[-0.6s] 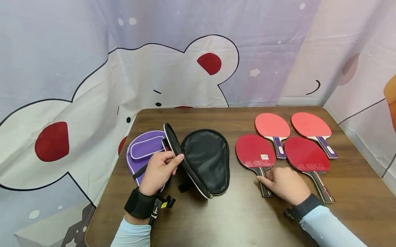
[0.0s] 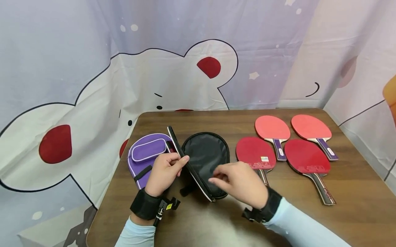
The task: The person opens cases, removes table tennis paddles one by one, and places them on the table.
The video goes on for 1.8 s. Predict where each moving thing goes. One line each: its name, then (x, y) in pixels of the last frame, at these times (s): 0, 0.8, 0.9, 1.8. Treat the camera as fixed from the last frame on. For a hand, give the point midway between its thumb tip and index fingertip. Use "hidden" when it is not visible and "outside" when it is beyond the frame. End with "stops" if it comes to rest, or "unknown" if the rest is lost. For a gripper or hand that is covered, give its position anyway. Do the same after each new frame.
maroon paddle case with black lining: (199, 165) (201, 165) (202, 165) (208, 164)
right hand: (213, 181) (208, 174) (211, 173) (230, 172)

